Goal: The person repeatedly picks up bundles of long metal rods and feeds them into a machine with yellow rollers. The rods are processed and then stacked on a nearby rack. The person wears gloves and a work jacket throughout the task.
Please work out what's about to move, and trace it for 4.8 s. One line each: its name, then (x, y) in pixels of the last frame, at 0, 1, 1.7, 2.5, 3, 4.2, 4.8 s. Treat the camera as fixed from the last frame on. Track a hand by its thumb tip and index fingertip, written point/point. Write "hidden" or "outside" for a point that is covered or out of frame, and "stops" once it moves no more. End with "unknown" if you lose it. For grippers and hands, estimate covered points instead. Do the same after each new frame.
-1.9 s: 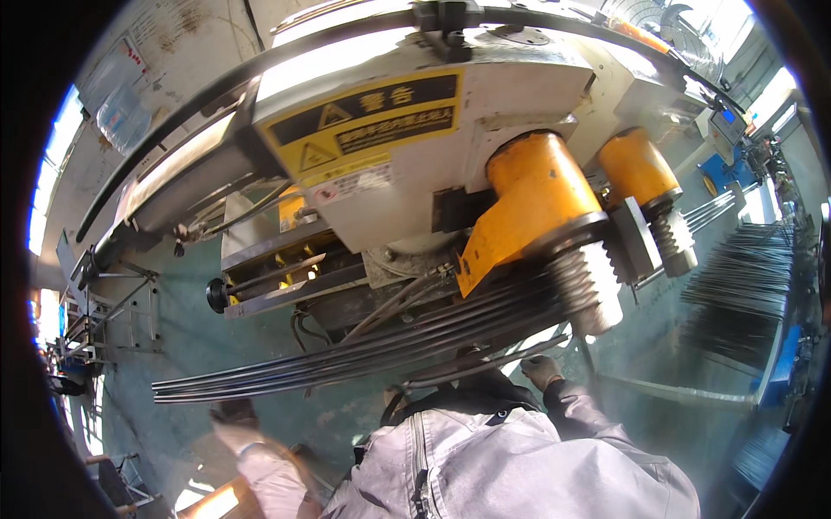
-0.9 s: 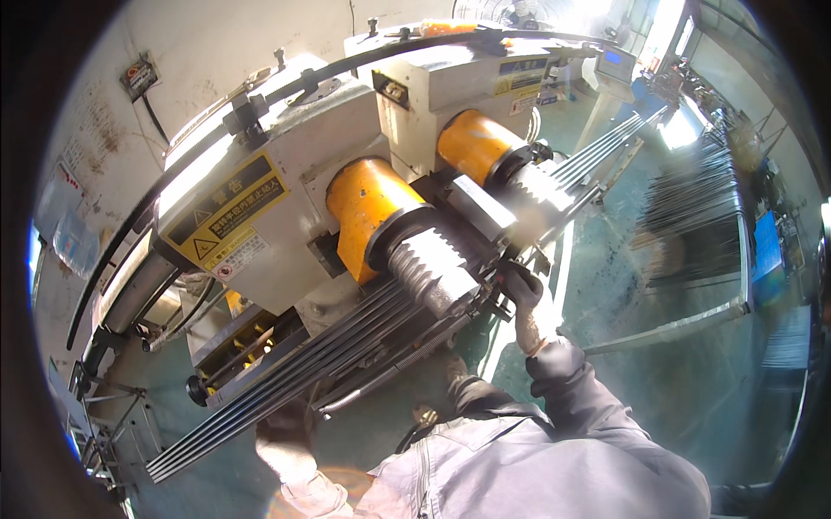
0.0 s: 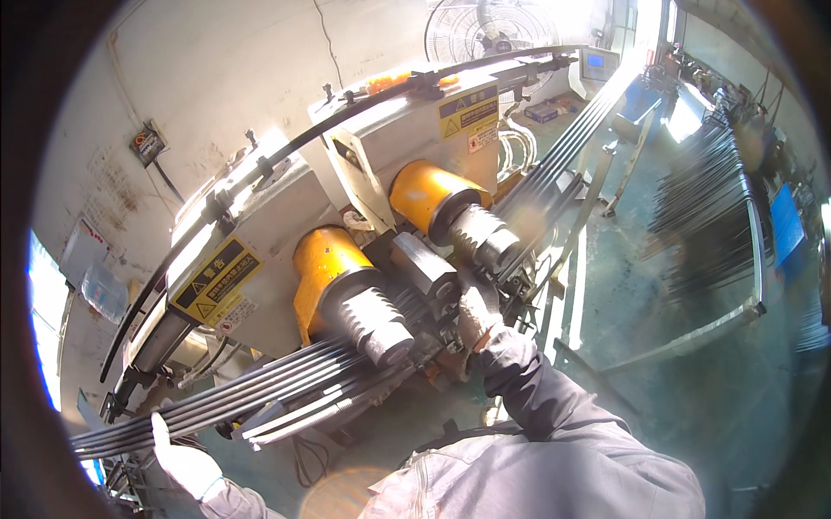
bundle of long metal rods: (428, 306) (415, 312) (416, 314) (414, 313) (411, 319) (402, 328) (656, 384)
left hand: (152, 417)/(157, 404) (221, 203)/(222, 175) (213, 210)/(225, 181) (212, 209)/(219, 186) (216, 227)/(218, 197) (201, 256)/(193, 212) (408, 479)/(406, 458)
right hand: (458, 264)/(448, 266) (446, 271)/(435, 257) (443, 266)/(437, 262) (442, 265)/(439, 256) (445, 286)/(436, 272) (434, 284)/(431, 275) (702, 344)/(700, 344)

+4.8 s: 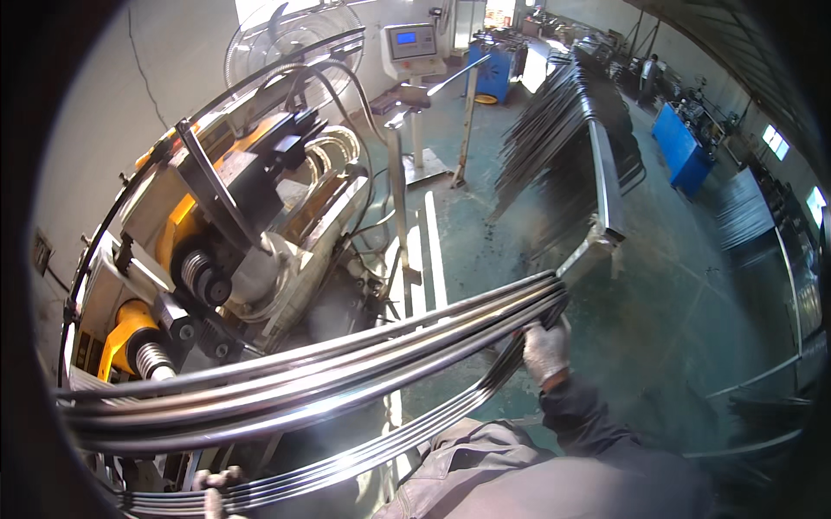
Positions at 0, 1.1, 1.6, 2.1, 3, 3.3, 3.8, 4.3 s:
left hand: (214, 493)/(210, 475) outside unknown
right hand: (526, 304)/(524, 305) (502, 356)/(506, 351) outside outside outside outside outside (333, 466)/(327, 468)

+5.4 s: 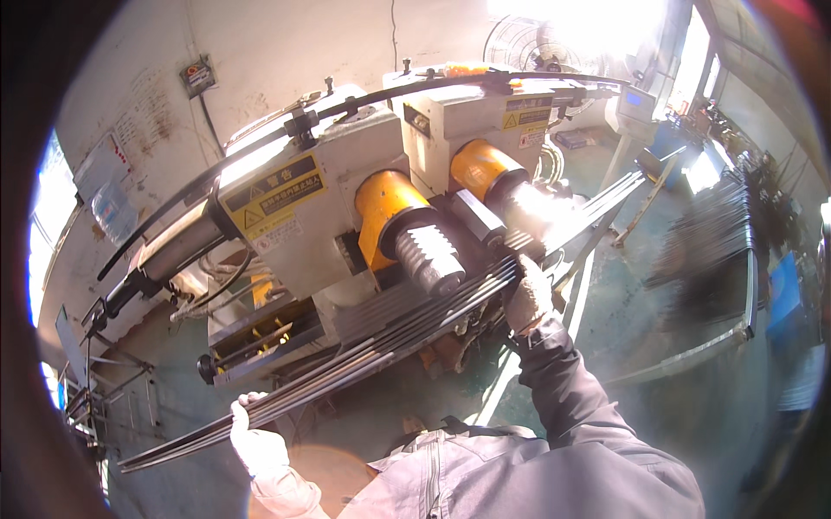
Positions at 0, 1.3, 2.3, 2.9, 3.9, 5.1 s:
bundle of long metal rods: (448, 306) (463, 271) (371, 324) (345, 340) (456, 372) (445, 271)
left hand: (234, 404)/(243, 400) (238, 365)/(246, 354) (168, 409)/(174, 401) (156, 425)/(152, 416) (283, 424)/(284, 421) (222, 404)/(239, 388)
right hand: (510, 274)/(511, 257) (506, 260)/(491, 270) (513, 377)/(512, 373) (488, 400)/(487, 411) (501, 348)/(505, 355) (508, 283)/(503, 276)

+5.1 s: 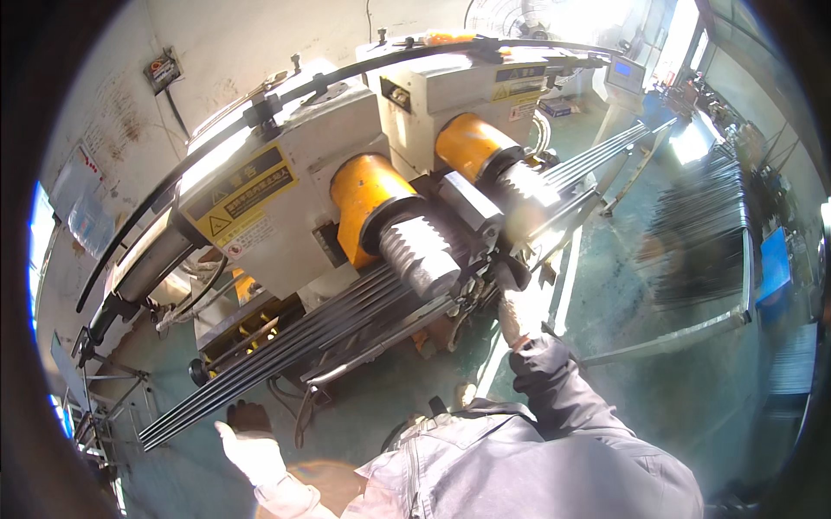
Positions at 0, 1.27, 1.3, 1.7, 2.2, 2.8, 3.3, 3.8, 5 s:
bundle of long metal rods: (435, 259) (475, 251) (476, 251) (475, 251) (475, 249) (473, 249) (471, 248) (475, 250) (596, 307)
left hand: (217, 420)/(231, 401) (294, 38)/(309, 17) (304, 40)/(319, 23) (324, 51)/(331, 44) (318, 50)/(330, 41) (311, 57)/(330, 42) (318, 97)/(317, 97) (308, 104)/(302, 72) (330, 425)/(262, 317)
right hand: (504, 271)/(498, 262) (483, 219)/(473, 210) (483, 219)/(472, 211) (483, 216)/(474, 208) (484, 217)/(476, 207) (481, 219)/(473, 211) (477, 234)/(470, 223) (472, 235)/(464, 226) (563, 285)/(558, 283)

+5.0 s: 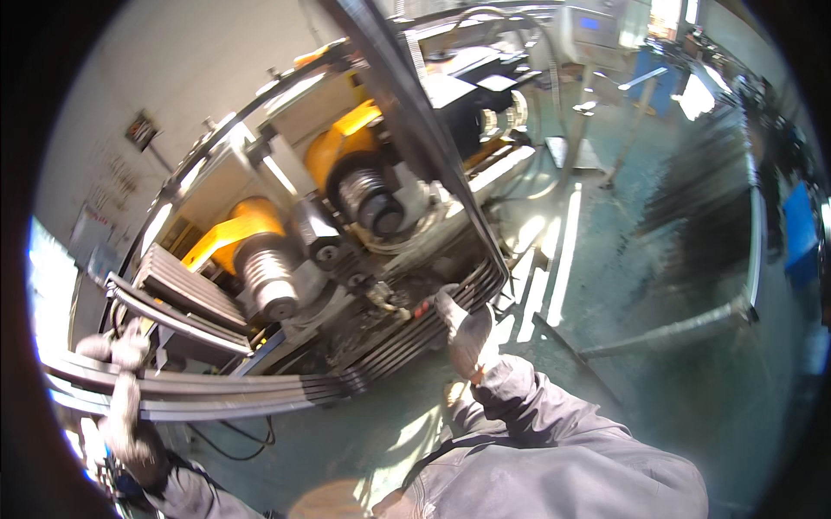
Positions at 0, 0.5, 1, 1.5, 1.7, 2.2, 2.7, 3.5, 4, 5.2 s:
bundle of long metal rods: (428, 331) (743, 379) hidden hidden hidden hidden hidden hidden hidden hidden
left hand: (127, 383)/(109, 341) (463, 452)/(478, 446) (583, 435)/(577, 422) outside outside outside outside outside outside outside
right hand: (444, 294)/(443, 291) (753, 325)/(755, 323) (739, 256)/(742, 248) (588, 407)/(592, 399) (520, 442)/(518, 431) outside outside outside outside (424, 453)/(428, 449)

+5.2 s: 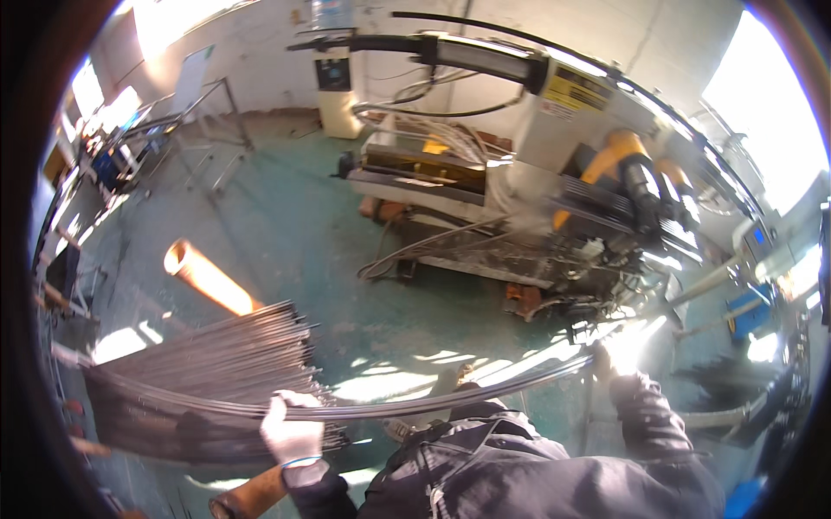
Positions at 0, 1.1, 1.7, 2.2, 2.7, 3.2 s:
bundle of long metal rods: (383, 410) (637, 231) (606, 221) (611, 216) (585, 220) (576, 197)
left hand: (271, 396)/(279, 395) (457, 157)/(461, 165) (488, 151)/(500, 156) (473, 155)/(476, 160) stops
right hand: (598, 351)/(600, 350) (668, 245)/(662, 240) (631, 241)/(631, 241) (650, 229)/(640, 232) (646, 269)/(636, 273) (605, 310)/(599, 319)

